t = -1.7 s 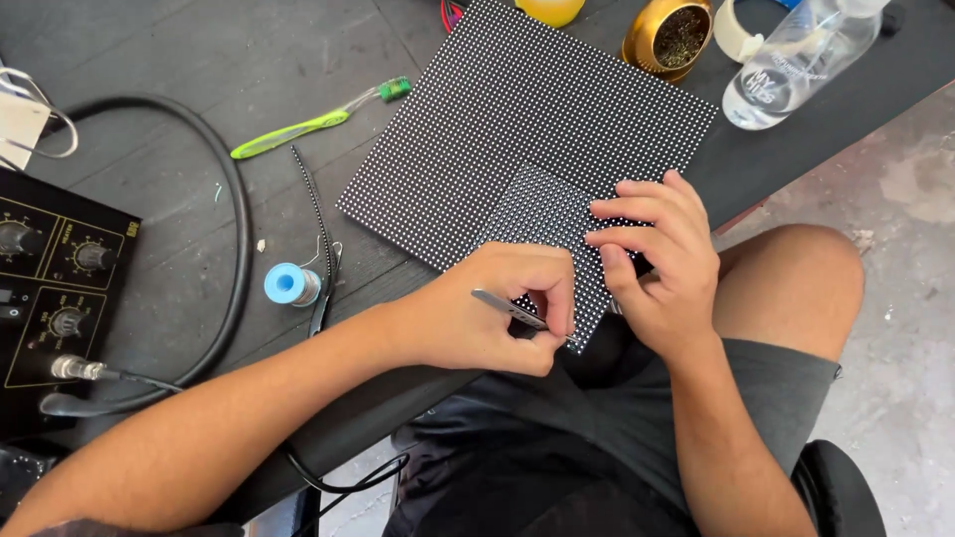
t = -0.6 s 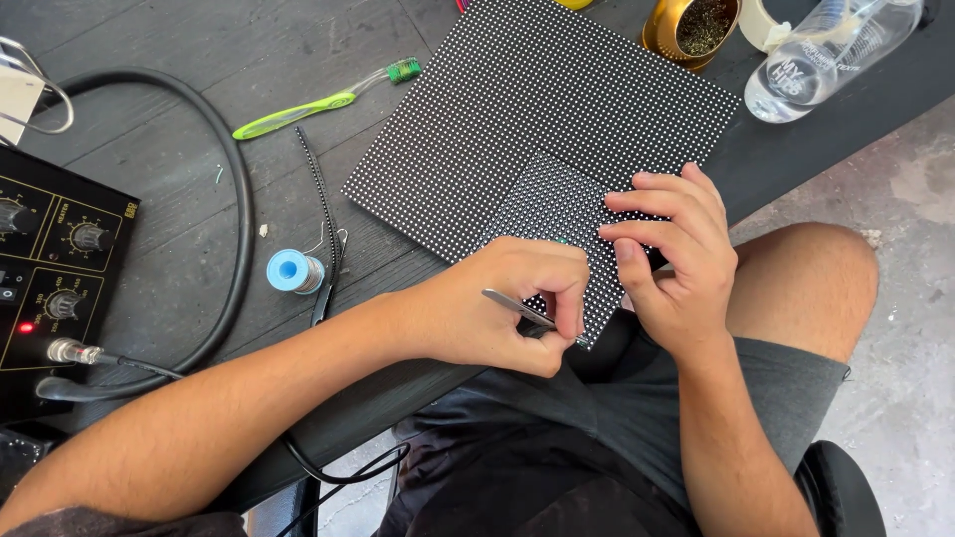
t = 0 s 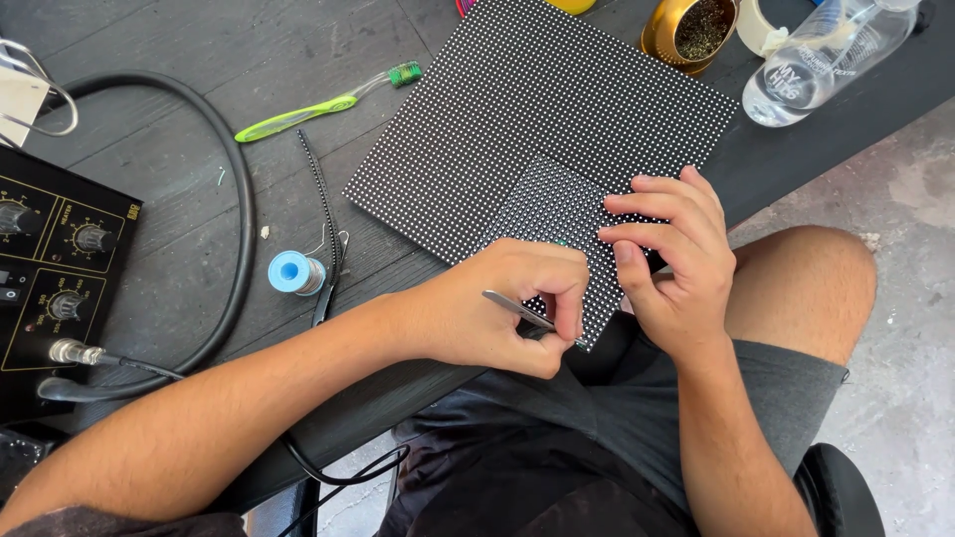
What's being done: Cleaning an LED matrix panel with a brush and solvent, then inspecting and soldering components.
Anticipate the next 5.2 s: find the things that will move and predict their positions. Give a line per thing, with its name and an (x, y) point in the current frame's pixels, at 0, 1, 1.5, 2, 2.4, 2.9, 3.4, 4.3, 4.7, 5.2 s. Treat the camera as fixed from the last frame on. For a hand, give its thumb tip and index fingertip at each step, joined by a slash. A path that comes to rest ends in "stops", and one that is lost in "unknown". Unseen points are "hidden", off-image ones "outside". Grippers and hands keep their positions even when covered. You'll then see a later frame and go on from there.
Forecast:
metal tweezers: (531, 316) (531, 316) (532, 316) (534, 317) (533, 317) (533, 316) (538, 325) (545, 330) stops
left hand: (574, 339)/(574, 336) (575, 338)/(571, 335) (576, 340)/(572, 337) (575, 340)/(574, 337) (577, 339)/(576, 335) (578, 339)/(573, 336) (569, 348)/(572, 352) (584, 355)/(578, 359) stops
right hand: (618, 233)/(604, 237) (618, 235)/(604, 238) (617, 234)/(603, 238) (616, 233)/(602, 237) (617, 234)/(603, 237) (616, 236)/(603, 237) (637, 243)/(614, 245) (645, 249)/(620, 251) stops

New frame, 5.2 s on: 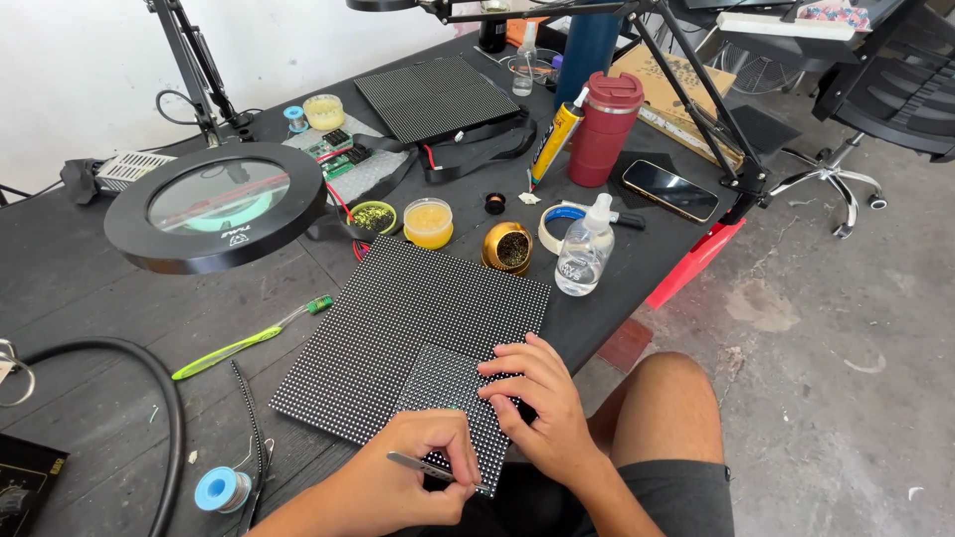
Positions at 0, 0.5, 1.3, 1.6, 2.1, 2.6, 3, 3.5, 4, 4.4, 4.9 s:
metal tweezers: (434, 471) (434, 471) (435, 472) (434, 472) (434, 472) (432, 473) (428, 470) (430, 470) (431, 469) (426, 459) (429, 444)
left hand: (470, 487)/(461, 487) (471, 484)/(463, 484) (471, 485)/(463, 486) (472, 487)/(463, 488) (471, 486)/(463, 486) (467, 487)/(461, 486) (459, 486)/(454, 485) (462, 485)/(456, 485) (464, 486)/(458, 485) (464, 480)/(454, 474) (466, 463)/(449, 452)
right hand: (496, 393)/(483, 399) (497, 393)/(484, 399) (497, 393)/(484, 398) (496, 395)/(483, 400) (496, 393)/(482, 399) (494, 394)/(480, 400) (492, 390)/(479, 397) (491, 392)/(478, 398) (492, 394)/(479, 398) (489, 450)/(481, 426) (480, 470)/(487, 469)

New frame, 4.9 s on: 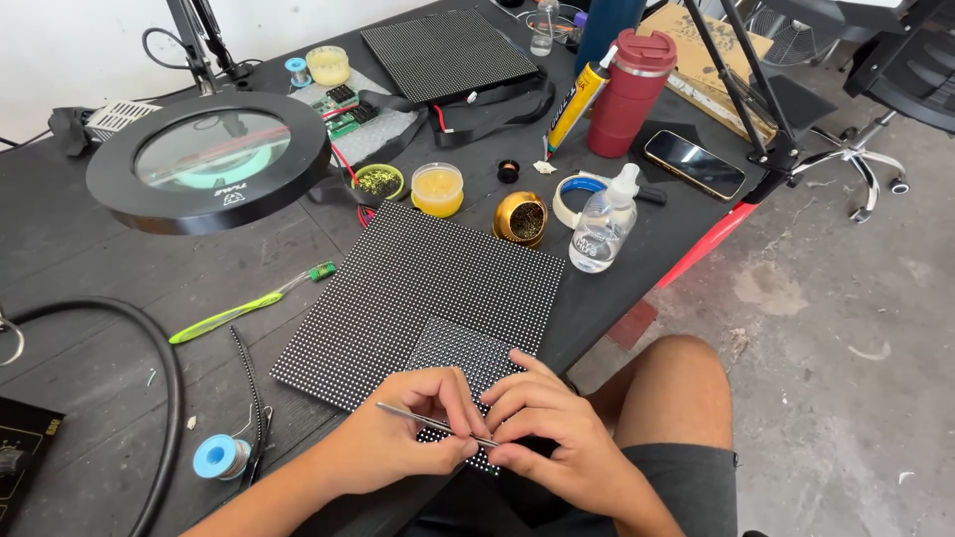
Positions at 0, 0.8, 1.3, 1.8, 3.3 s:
metal tweezers: (436, 425) (433, 441) stops
left hand: (474, 446)/(457, 435) (463, 454)/(464, 455) (461, 452)/(460, 454) (458, 451)/(454, 454) (456, 449)/(451, 452)
right hand: (489, 455)/(496, 454) (515, 407)/(539, 413) (491, 395)/(495, 386) stops

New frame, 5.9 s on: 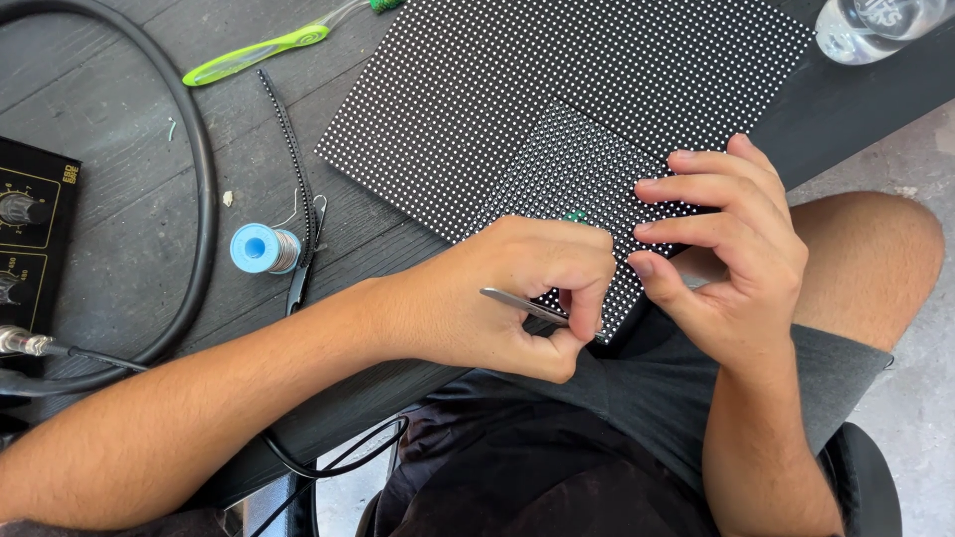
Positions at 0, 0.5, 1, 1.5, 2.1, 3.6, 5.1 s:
metal tweezers: (539, 312) (537, 306) (553, 307) (538, 313) (533, 301) (584, 296) (549, 298)
left hand: (573, 327)/(573, 339) (570, 323)/(572, 329) (605, 332)/(592, 336) (565, 328)/(570, 340) (572, 326)/(575, 338) (640, 325)/(612, 320) (576, 317)/(579, 316)
right hand: (638, 250)/(646, 236) (639, 251)/(646, 235) (633, 347)/(631, 339) (651, 332)/(682, 301) (667, 333)/(676, 305) outside (681, 273)/(630, 267)

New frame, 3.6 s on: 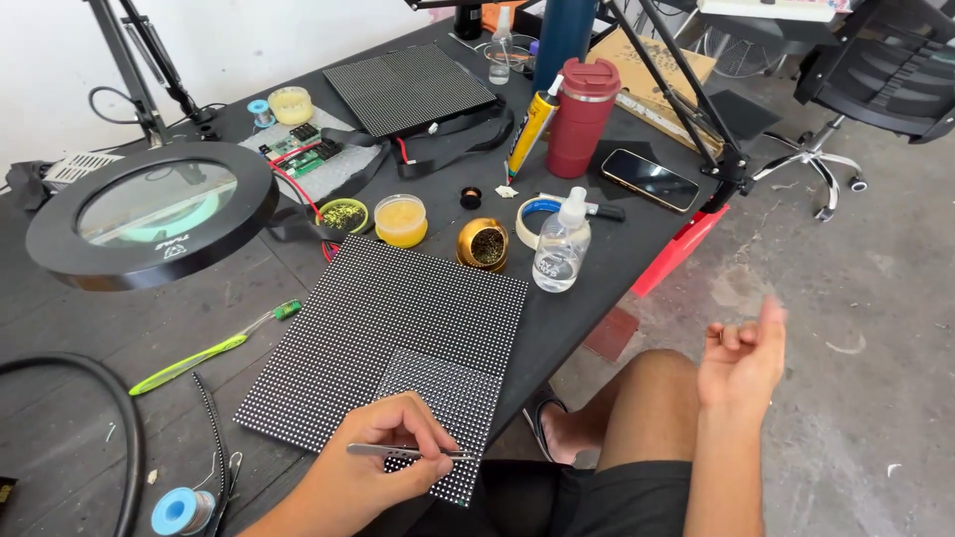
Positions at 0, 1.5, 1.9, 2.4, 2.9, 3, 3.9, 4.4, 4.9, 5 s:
metal tweezers: (410, 453) (395, 464) stops
left hand: (451, 463)/(430, 464) (417, 473)/(411, 468) stops
right hand: (782, 315)/(771, 311) (472, 425)/(455, 433) stops

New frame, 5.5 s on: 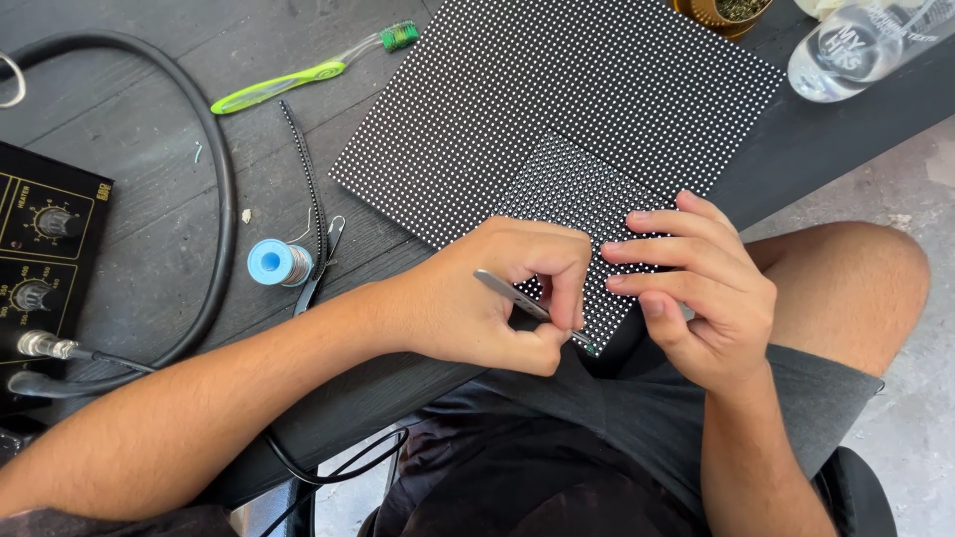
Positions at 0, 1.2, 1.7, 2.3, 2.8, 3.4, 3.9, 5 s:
metal tweezers: (531, 307) (537, 322) (537, 325) (534, 325) (535, 321) (563, 316) (543, 256) (565, 238)
left hand: (561, 330)/(558, 328) (555, 339)/(556, 344) (555, 338)/(553, 347) (557, 337)/(555, 348) (563, 331)/(561, 343) (596, 340)/(578, 336) (590, 268)/(568, 273) (586, 231)/(635, 225)
right hand: (651, 289)/(613, 284) (653, 290)/(614, 284) (652, 292)/(612, 286) (653, 292)/(614, 286) (653, 292)/(614, 286) (660, 352)/(652, 336) outside outside

